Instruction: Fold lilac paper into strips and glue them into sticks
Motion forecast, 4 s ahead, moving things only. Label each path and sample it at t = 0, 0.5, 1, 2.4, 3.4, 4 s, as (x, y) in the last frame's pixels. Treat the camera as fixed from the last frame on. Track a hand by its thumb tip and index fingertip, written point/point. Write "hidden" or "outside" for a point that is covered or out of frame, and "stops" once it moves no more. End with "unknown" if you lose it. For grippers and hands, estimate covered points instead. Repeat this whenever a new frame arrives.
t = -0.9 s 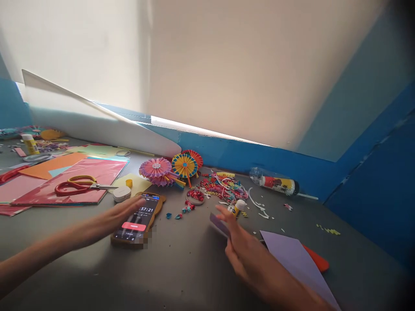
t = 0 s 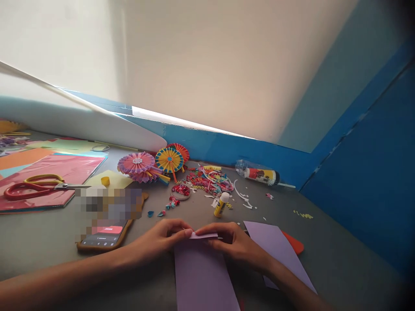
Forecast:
lilac paper piece: (204, 275) (205, 281) (205, 280) (203, 285) stops
left hand: (193, 231)/(195, 238) (196, 237)/(198, 245) (197, 239)/(198, 244) (197, 241)/(196, 252) (196, 241)/(203, 239) (196, 242)/(200, 245)
right hand: (208, 242)/(196, 236) (204, 231)/(199, 237) (204, 228)/(201, 236) (204, 229)/(205, 243) (210, 243)/(201, 239) (204, 237)/(198, 242)

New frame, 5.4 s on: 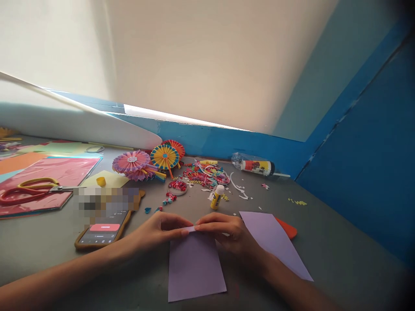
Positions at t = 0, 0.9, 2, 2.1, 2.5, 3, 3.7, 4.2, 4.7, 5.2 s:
lilac paper piece: (196, 263) (198, 269) (195, 263) (196, 264) (194, 248) (194, 246) (196, 243) (195, 248) (193, 245) (196, 244)
left hand: (192, 232)/(198, 232) (192, 238)/(195, 242) (192, 236)/(196, 243) (192, 235)/(197, 244) (188, 226)/(195, 226) (191, 231)/(199, 231) (190, 226)/(196, 225) (193, 238)/(200, 234) (191, 236)/(197, 232) (194, 242)/(195, 234)
right hand: (207, 233)/(194, 231) (200, 231)/(195, 235) (199, 233)/(195, 239) (200, 232)/(196, 239) (206, 231)/(193, 227) (202, 229)/(197, 223) (209, 227)/(199, 228) (203, 229)/(198, 229) (206, 232)/(196, 233) (200, 225)/(202, 213)

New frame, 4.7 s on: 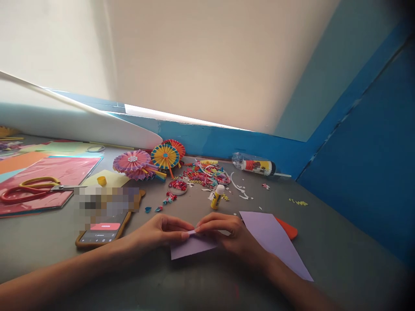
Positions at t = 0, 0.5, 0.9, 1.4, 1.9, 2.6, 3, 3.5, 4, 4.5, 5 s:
lilac paper piece: (193, 244) (196, 243) (197, 248) (197, 248) (196, 248) (193, 252) (191, 247) (192, 251) (193, 256) (194, 249) (194, 248)
yellow glue stick: (217, 196) (217, 196) (217, 196) (217, 196) (214, 213) (199, 236) (200, 242) (201, 245) (200, 234) (197, 212) (197, 207)
left hand: (191, 236)/(197, 232) (194, 241)/(195, 234) (194, 256)/(188, 243) (193, 257)/(204, 229) (193, 262)/(200, 225) (192, 277)/(201, 228) (189, 278)/(199, 227) unknown
right hand: (206, 232)/(196, 233) (200, 225)/(202, 212) (192, 231)/(191, 214) (248, 215)/(214, 197) (205, 211)/(203, 217) (190, 235)/(201, 242) (189, 245)/(201, 255) (189, 249)/(200, 258) (191, 239)/(202, 245) (190, 219)/(201, 226) (192, 210)/(203, 217)

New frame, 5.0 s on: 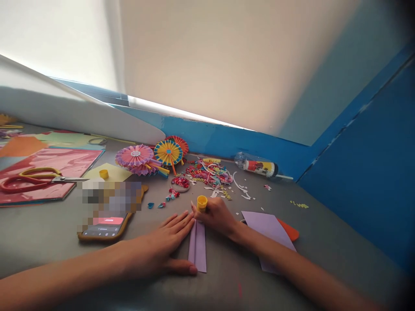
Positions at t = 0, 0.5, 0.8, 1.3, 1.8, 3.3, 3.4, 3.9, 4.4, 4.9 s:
lilac paper piece: (198, 246) (198, 249) (198, 254) (198, 246) (206, 241) (209, 242) (210, 244) (202, 238) (203, 215) (201, 213)
yellow glue stick: (202, 206) (204, 220) (204, 230) (204, 219) (237, 190) (212, 197) stops
left hand: (199, 274)/(197, 220) (195, 276)/(200, 224) (196, 277)/(199, 223) (195, 279)/(199, 223) (198, 280)/(199, 220) (198, 233)/(199, 221) (206, 233)/(199, 222) (196, 231)/(196, 215) (199, 216)/(201, 213) (195, 214)/(199, 209)
right hand: (197, 208)/(207, 216) (196, 223)/(204, 231) (194, 227)/(206, 235) (194, 226)/(204, 234) (232, 181)/(230, 194) (222, 194)/(218, 193) (219, 195)/(216, 192) (205, 210)/(198, 214) (212, 206)/(206, 210) (212, 211)/(205, 209)

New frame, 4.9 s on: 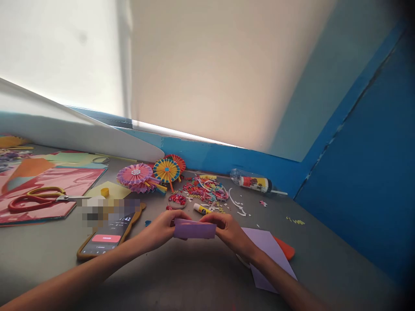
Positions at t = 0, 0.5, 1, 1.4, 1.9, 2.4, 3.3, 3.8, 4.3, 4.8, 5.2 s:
left hand: (190, 230)/(194, 226) (186, 230)/(191, 224) (188, 226)/(186, 202) (189, 224)/(185, 202) (191, 226)/(187, 204) (192, 219)/(190, 205) (192, 230)/(191, 206) (193, 224)/(196, 220) (194, 226)/(198, 221) stops

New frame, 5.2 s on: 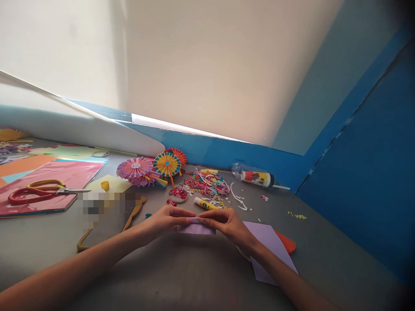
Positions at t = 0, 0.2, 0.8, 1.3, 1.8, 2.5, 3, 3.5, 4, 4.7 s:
lilac paper piece: (196, 227) (197, 226) (195, 224) (196, 232) (195, 226) (198, 217) (196, 222) (199, 220) (201, 220) (202, 225)
left hand: (194, 221)/(198, 217) (192, 219)/(198, 219) (193, 225)/(199, 220) (197, 229)/(198, 235) (193, 227)/(198, 225) (196, 221)/(198, 221) (200, 226)/(198, 224) (200, 224)/(203, 223) (205, 227)/(212, 238) (202, 230)/(206, 239)
right hand: (203, 220)/(198, 217) (205, 221)/(199, 216) (204, 222)/(197, 220) (202, 227)/(197, 227) (206, 226)/(195, 225) (204, 228)/(200, 205) (202, 220)/(198, 221) (205, 215)/(202, 220) (201, 217)/(205, 227) (205, 217)/(209, 222)

